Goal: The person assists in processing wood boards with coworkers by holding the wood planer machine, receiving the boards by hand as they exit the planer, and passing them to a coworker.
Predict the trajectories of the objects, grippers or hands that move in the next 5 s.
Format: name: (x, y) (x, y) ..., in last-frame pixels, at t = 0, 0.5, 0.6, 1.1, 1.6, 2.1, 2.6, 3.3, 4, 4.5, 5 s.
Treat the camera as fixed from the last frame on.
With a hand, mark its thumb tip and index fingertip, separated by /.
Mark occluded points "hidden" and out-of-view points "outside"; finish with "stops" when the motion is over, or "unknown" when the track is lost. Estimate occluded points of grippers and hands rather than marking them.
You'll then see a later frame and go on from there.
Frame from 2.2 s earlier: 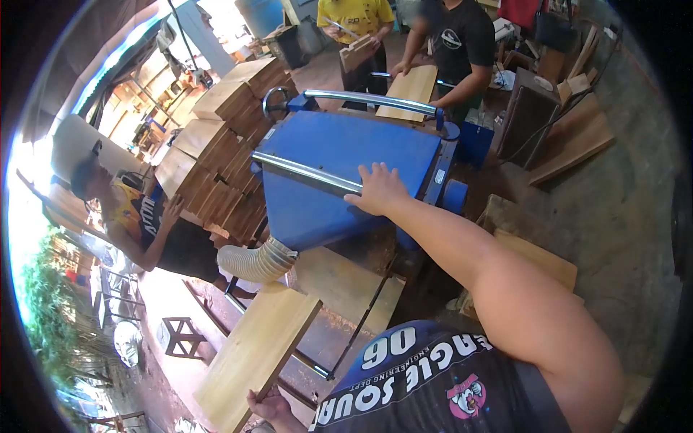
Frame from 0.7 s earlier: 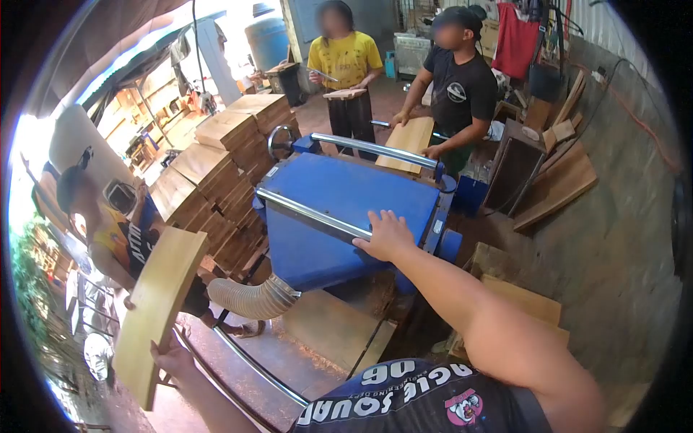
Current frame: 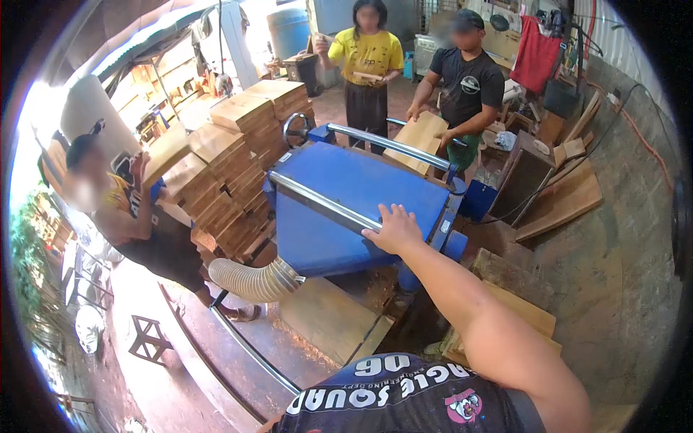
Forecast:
left hand: (341, 378)/(333, 373) (346, 374)/(339, 380) (346, 374)/(338, 382) (347, 375)/(337, 381) (345, 376)/(335, 381) (347, 375)/(336, 384) (347, 374)/(334, 382) (347, 374)/(338, 380) (335, 366)/(331, 370) (335, 366)/(333, 368) (309, 352)/(305, 351)

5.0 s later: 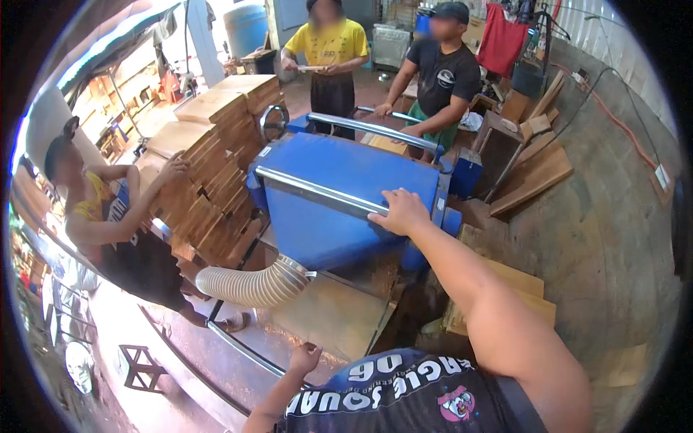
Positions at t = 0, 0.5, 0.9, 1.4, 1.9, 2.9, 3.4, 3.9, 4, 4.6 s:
light wooden board: (384, 144) (384, 144) (384, 144) (384, 144) (384, 144) (384, 144) (384, 144) (326, 287) (325, 288) (317, 298)
left hand: (322, 350)/(315, 350) (359, 360)/(353, 360) (347, 356)/(342, 357) (345, 354)/(340, 358) (329, 310)/(330, 314) (321, 301)/(327, 304) (323, 299)/(326, 296) (328, 296)/(333, 293) (327, 294)/(334, 292) (330, 280)/(331, 279)

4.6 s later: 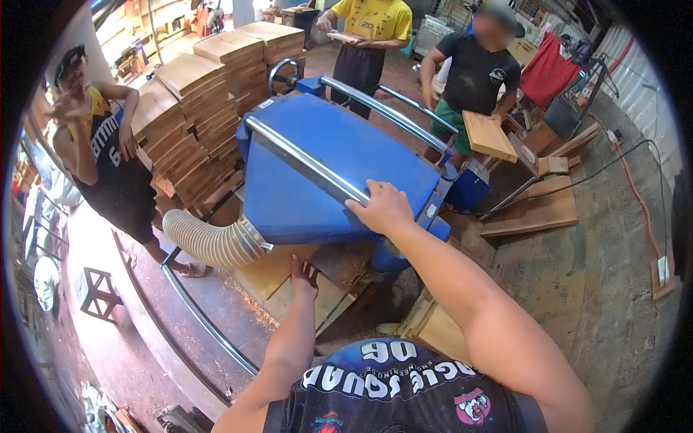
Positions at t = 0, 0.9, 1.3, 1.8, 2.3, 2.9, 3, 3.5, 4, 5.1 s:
light wooden board: (275, 270) (264, 279) (260, 279) (251, 285) (239, 313) (141, 392) (124, 390) (74, 340) (155, 85) (155, 85)
left hand: (292, 255)/(296, 254) (276, 271)/(282, 265) (269, 279)/(277, 274) (261, 290)/(267, 284) (236, 330)/(241, 322) (158, 410)/(160, 391) (142, 413)/(143, 395) (99, 387)/(97, 373) (160, 307)/(161, 299) (254, 342)/(251, 337)

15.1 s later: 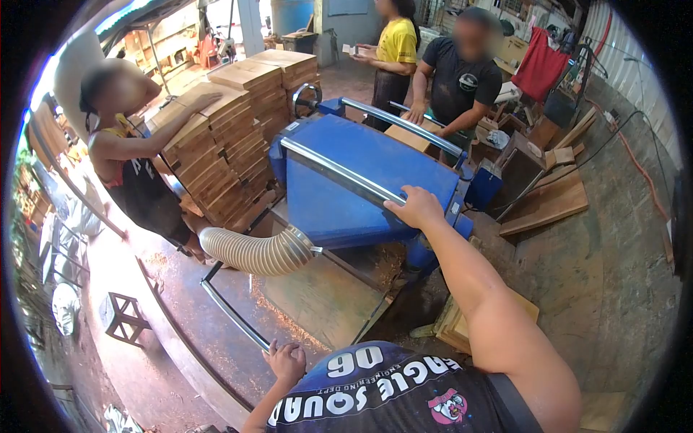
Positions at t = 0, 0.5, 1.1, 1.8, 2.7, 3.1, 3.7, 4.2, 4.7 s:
left hand: (300, 351)/(298, 348) (300, 352)/(298, 348) (300, 352)/(298, 347) (300, 351)/(297, 348) (300, 351)/(297, 347) (301, 351)/(298, 347) (302, 351)/(297, 347) (307, 355)/(298, 347) (286, 389)/(277, 389)
right hand: (389, 203)/(407, 191) (388, 203)/(406, 191) (389, 203)/(406, 190) (388, 203)/(405, 191) (389, 203)/(406, 194) (389, 202)/(406, 191) (388, 203)/(405, 188) (387, 205)/(400, 188) (385, 206)/(392, 183)

